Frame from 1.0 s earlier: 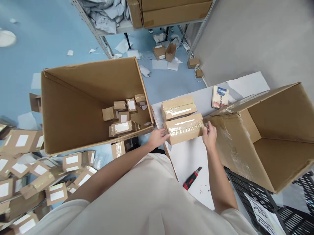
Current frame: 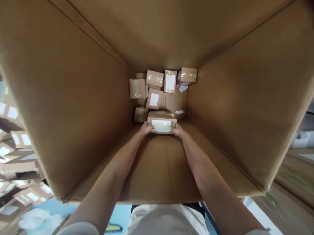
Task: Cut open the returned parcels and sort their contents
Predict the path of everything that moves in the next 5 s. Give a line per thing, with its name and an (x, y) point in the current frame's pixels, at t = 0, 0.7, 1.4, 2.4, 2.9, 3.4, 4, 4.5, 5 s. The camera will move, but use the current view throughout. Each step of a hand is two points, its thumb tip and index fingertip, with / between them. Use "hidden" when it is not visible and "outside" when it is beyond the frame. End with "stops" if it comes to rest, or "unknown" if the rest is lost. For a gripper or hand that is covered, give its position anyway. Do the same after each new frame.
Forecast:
small taped parcel with white labels: (161, 125) hidden outside outside outside outside outside outside outside

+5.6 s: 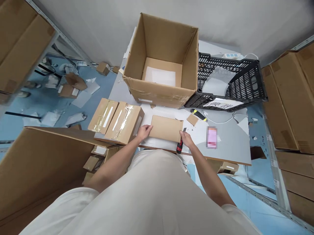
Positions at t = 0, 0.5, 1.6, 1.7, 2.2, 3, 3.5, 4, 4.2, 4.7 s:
small taped parcel with white labels: (166, 129) (166, 128) (167, 124) (167, 123) (167, 124) (166, 125) (168, 125) (171, 125) stops
red and black utility knife: (180, 145) (180, 145) (180, 145) (180, 144) (192, 124) (166, 125) (202, 131) (197, 133) (195, 133) (190, 138)
left hand: (152, 127)/(152, 129) (152, 137)/(151, 130) (154, 127)/(152, 123) (154, 127)/(152, 123) (159, 136)/(159, 128) (159, 136)/(164, 131) (160, 134)/(165, 130) (165, 135)/(167, 117) stops
right hand: (180, 131)/(180, 137) (177, 143)/(177, 133) (181, 134)/(185, 135) (178, 139)/(185, 137) (191, 131)/(193, 123) (180, 128)/(169, 125) (210, 141)/(199, 132) (198, 144)/(196, 134) (196, 143)/(194, 134) (195, 152)/(192, 141)

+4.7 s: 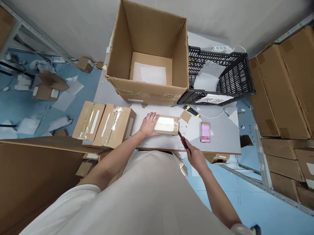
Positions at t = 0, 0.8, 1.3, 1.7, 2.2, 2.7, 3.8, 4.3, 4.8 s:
small taped parcel with white labels: (165, 125) (163, 130) (161, 130) (164, 126) (164, 126) (164, 125) (162, 126) (161, 132) (161, 132)
red and black utility knife: (184, 142) (176, 124) (175, 148) (187, 132) (188, 125) (185, 133) (184, 126) (179, 128) (182, 128)
left hand: (160, 136)/(160, 116) (152, 140)/(152, 132) (159, 115)/(161, 111) (149, 122)/(147, 122) (155, 132)/(150, 118) (160, 136)/(157, 117) (149, 133)/(147, 128) (146, 128)/(146, 132) (147, 142)/(147, 136)
right hand: (190, 151)/(187, 140) (176, 126)/(177, 123) (175, 146)/(173, 145) (186, 133)/(186, 130) (186, 128)/(187, 124) (186, 140)/(186, 130) (182, 129)/(182, 127) (179, 131)/(178, 129) unknown

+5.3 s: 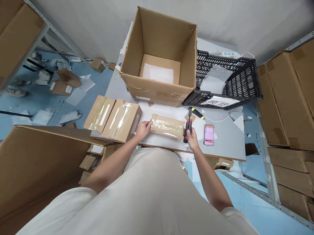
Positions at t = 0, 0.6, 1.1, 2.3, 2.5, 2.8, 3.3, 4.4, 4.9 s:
red and black utility knife: (188, 126) (163, 124) (176, 127) (193, 137) (192, 136) (191, 135) (190, 138) (181, 125) (181, 139)
left hand: (152, 123)/(152, 125) (156, 127)/(153, 124) (154, 126)/(153, 127) (165, 136)/(164, 117) (165, 136)/(164, 116) (166, 136)/(164, 116) (166, 134)/(164, 115) (162, 130)/(158, 121) (162, 113)/(162, 108)
right hand: (188, 129)/(187, 128) (168, 128)/(167, 125) (185, 132)/(180, 130) (193, 144)/(193, 135) (193, 144)/(193, 135) (192, 143)/(193, 135) (193, 148)/(191, 137) (179, 130)/(179, 128) (180, 139)/(179, 139)

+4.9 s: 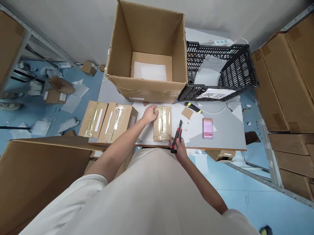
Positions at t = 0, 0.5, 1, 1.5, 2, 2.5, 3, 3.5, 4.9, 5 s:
red and black utility knife: (177, 137) (184, 118) (186, 131) (185, 138) (187, 126) (183, 135) stops
left hand: (157, 112)/(157, 107) (151, 128)/(147, 119) (163, 133)/(158, 115) (164, 133)/(158, 115) (163, 135)/(158, 116) (163, 135)/(157, 116) (163, 135)/(157, 117) (158, 133)/(159, 126) (159, 134)/(160, 128) (165, 135)/(164, 125)
right hand: (178, 137)/(177, 136) (186, 120)/(185, 117) (189, 137)/(188, 128) (191, 144)/(187, 134) (187, 134)/(190, 127) (193, 132)/(198, 128) (198, 131)/(203, 128) (168, 126)/(168, 115) (168, 111)/(168, 111) (170, 116)/(170, 112)

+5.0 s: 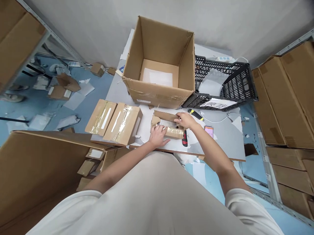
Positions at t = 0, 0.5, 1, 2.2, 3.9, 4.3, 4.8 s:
small taped parcel with white labels: (167, 125) (168, 128) (167, 127) (170, 127) (170, 126) (170, 127) (160, 113)
item wrapped in white foam: hidden hidden hidden (171, 128) (163, 125) (165, 123) (180, 126)
left hand: (169, 138)/(168, 129) (175, 136)/(178, 136) (155, 141)/(159, 121) (165, 136)/(160, 132) (162, 137)/(154, 117) (162, 137)/(153, 116) (168, 128)/(166, 123)
right hand: (175, 120)/(175, 116) (179, 118)/(179, 119) (172, 128)/(170, 121) (180, 133)/(179, 133) (163, 128)/(171, 121) (172, 124)/(170, 121) (192, 129)/(190, 115)

